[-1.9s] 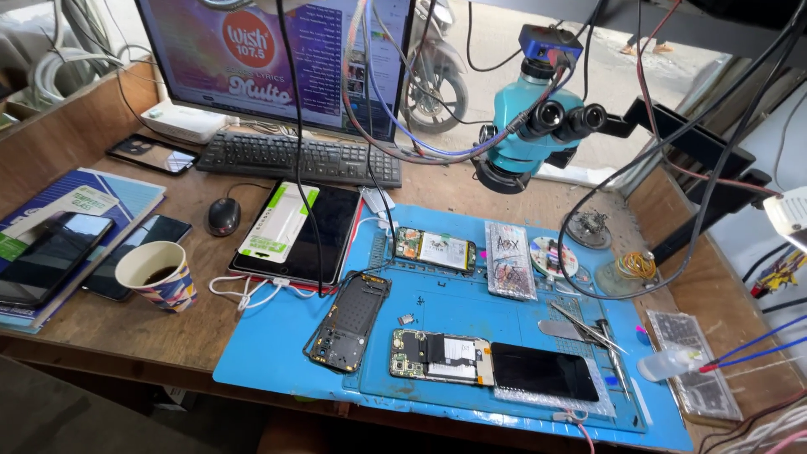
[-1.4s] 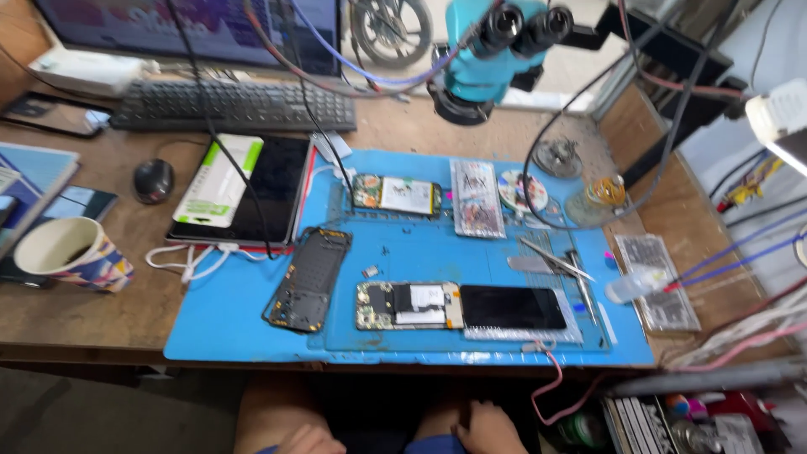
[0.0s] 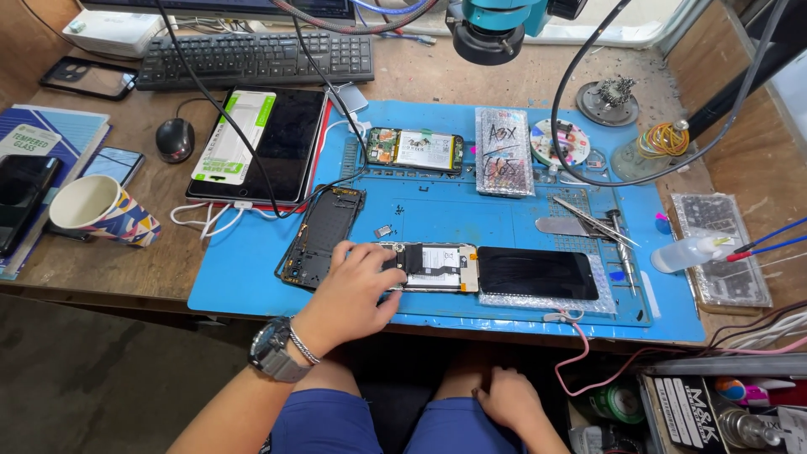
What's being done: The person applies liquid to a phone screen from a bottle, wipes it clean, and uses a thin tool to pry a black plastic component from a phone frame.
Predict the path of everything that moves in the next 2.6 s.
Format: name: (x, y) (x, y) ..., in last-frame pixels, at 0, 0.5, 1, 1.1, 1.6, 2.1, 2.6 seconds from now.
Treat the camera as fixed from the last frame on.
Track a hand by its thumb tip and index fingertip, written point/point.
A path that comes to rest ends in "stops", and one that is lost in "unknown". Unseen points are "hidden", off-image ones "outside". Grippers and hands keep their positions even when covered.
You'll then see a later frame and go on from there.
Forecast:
left hand: (396, 292)/(401, 283) (407, 292)/(399, 293) (413, 294)/(405, 292) stops

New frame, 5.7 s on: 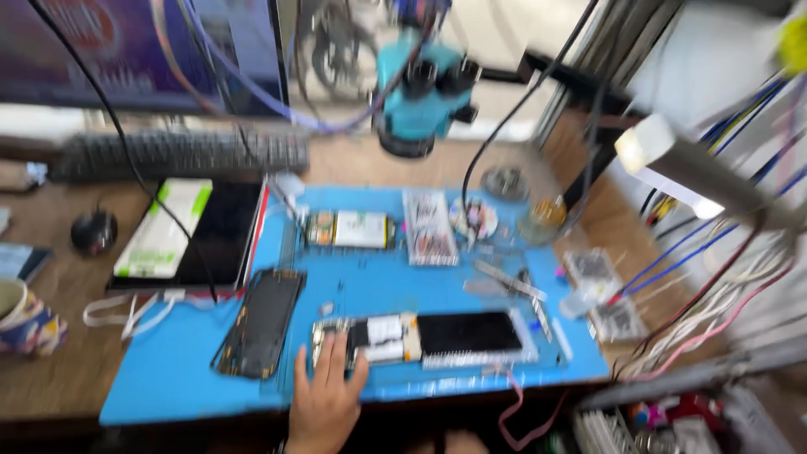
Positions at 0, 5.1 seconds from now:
left hand: (344, 376)/(363, 355) (366, 370)/(361, 347)

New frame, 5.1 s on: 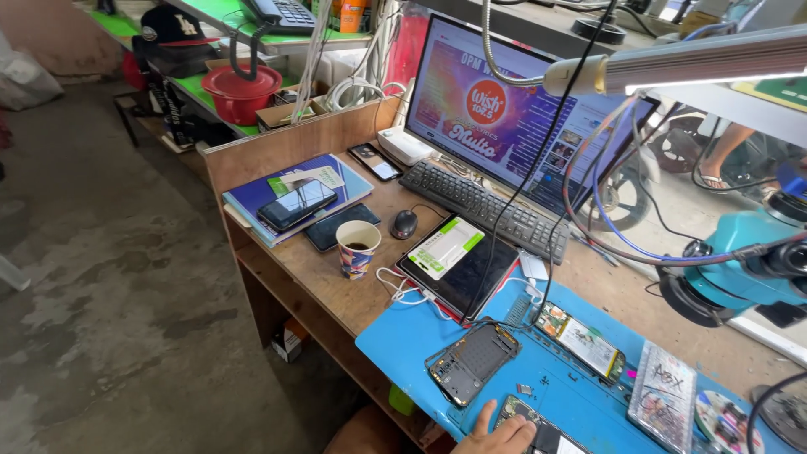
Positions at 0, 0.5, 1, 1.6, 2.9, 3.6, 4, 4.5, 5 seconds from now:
black plastic phone frame: (473, 363) (473, 363) (473, 363) (473, 363) (477, 356) (472, 352) (481, 352) (478, 356) (462, 425)
dark grey phone back cover: (477, 359) (477, 359) (477, 359) (477, 359) (477, 359) (479, 347) (489, 348) (483, 354) (470, 356)
left hand: outside/(537, 437) outside outside outside (496, 400)/(477, 378) (470, 389)/(463, 392) (475, 374)/(467, 377) (464, 386)/(464, 383) (442, 453)/(443, 453)

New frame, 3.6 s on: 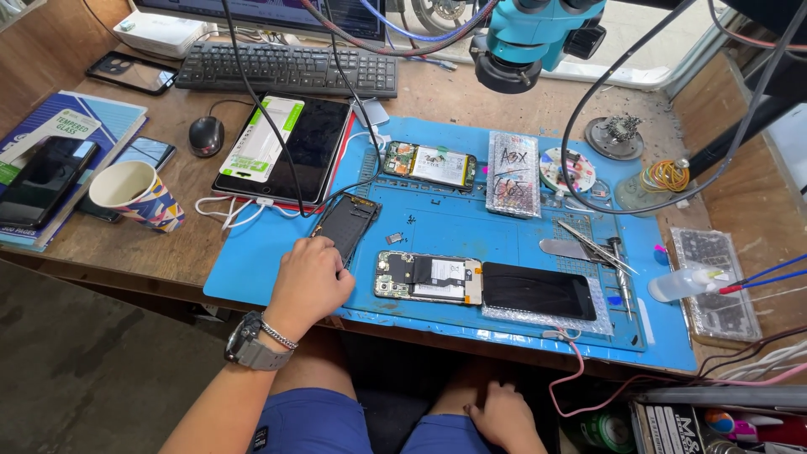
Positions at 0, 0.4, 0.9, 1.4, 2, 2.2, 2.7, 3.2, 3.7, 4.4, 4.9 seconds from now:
black plastic phone frame: (338, 236) (340, 233) (332, 240) (337, 311) (281, 297) (284, 314) (310, 316) (304, 328) (362, 322) (345, 304) (334, 314)
dark grey phone back cover: (343, 227) (347, 224) (340, 234) (330, 243) stops
metal tweezers: (596, 247) (596, 247) (596, 247) (596, 247) (596, 247) (596, 247) (596, 247) (589, 236) (577, 371) (389, 401) (380, 399)
small black plastic camera cover: hidden hidden hidden hidden (346, 235) (357, 225) stops
left hand: (338, 274)/(336, 280) (329, 260)/(320, 268) (317, 280)/(309, 279) (300, 358)/(300, 359) (232, 332)/(227, 339) (222, 330)/(235, 339) (238, 320)/(244, 329) (232, 331)/(250, 330) (302, 326)/(319, 308) (312, 339)/(321, 329) (311, 350)/(315, 345)
right hand: (466, 406)/(490, 395) (466, 406)/(490, 396) (465, 406)/(490, 396) (411, 311)/(404, 282) (357, 224)/(352, 248) (365, 207)/(370, 209) (606, 254)/(598, 224) (616, 266)/(615, 251) (533, 352)/(540, 343) (402, 428)/(406, 416) (405, 418)/(392, 401)

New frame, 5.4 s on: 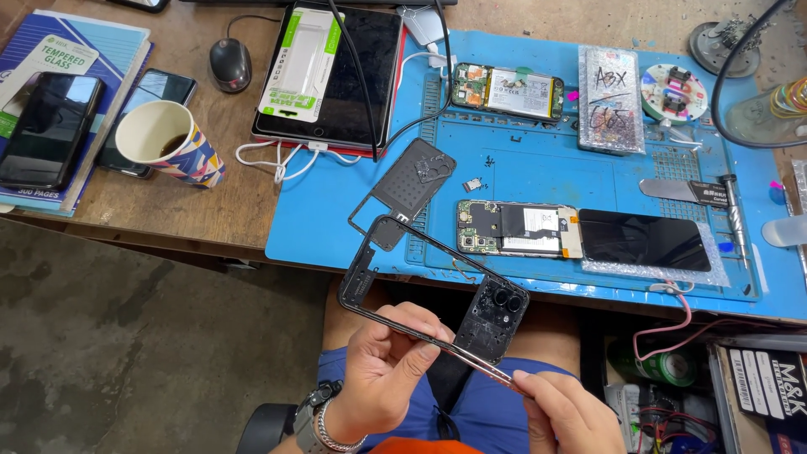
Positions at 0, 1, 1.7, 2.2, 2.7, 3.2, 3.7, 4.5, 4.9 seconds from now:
black plastic phone frame: (434, 291) (444, 289) (456, 298) (457, 293) (456, 296) (463, 301) stops
metal tweezers: (484, 367) (488, 364) (483, 373) (520, 380) (478, 359) stops
left hand: (436, 343)/(435, 332) (442, 339)/(445, 331) (449, 345)/(450, 345) (449, 341)/(447, 335) (451, 341)/(452, 335) (451, 345)/(455, 336) (455, 346)/(462, 338) (453, 342)/(457, 334) (455, 346)/(462, 338)
right hand: (530, 396)/(518, 374) (544, 397)/(517, 373) (516, 401)/(506, 384) (532, 391)/(532, 383) (501, 391)/(497, 370) (501, 389)/(496, 373) (506, 390)/(493, 374) (497, 386)/(495, 372) (505, 393)/(494, 376)

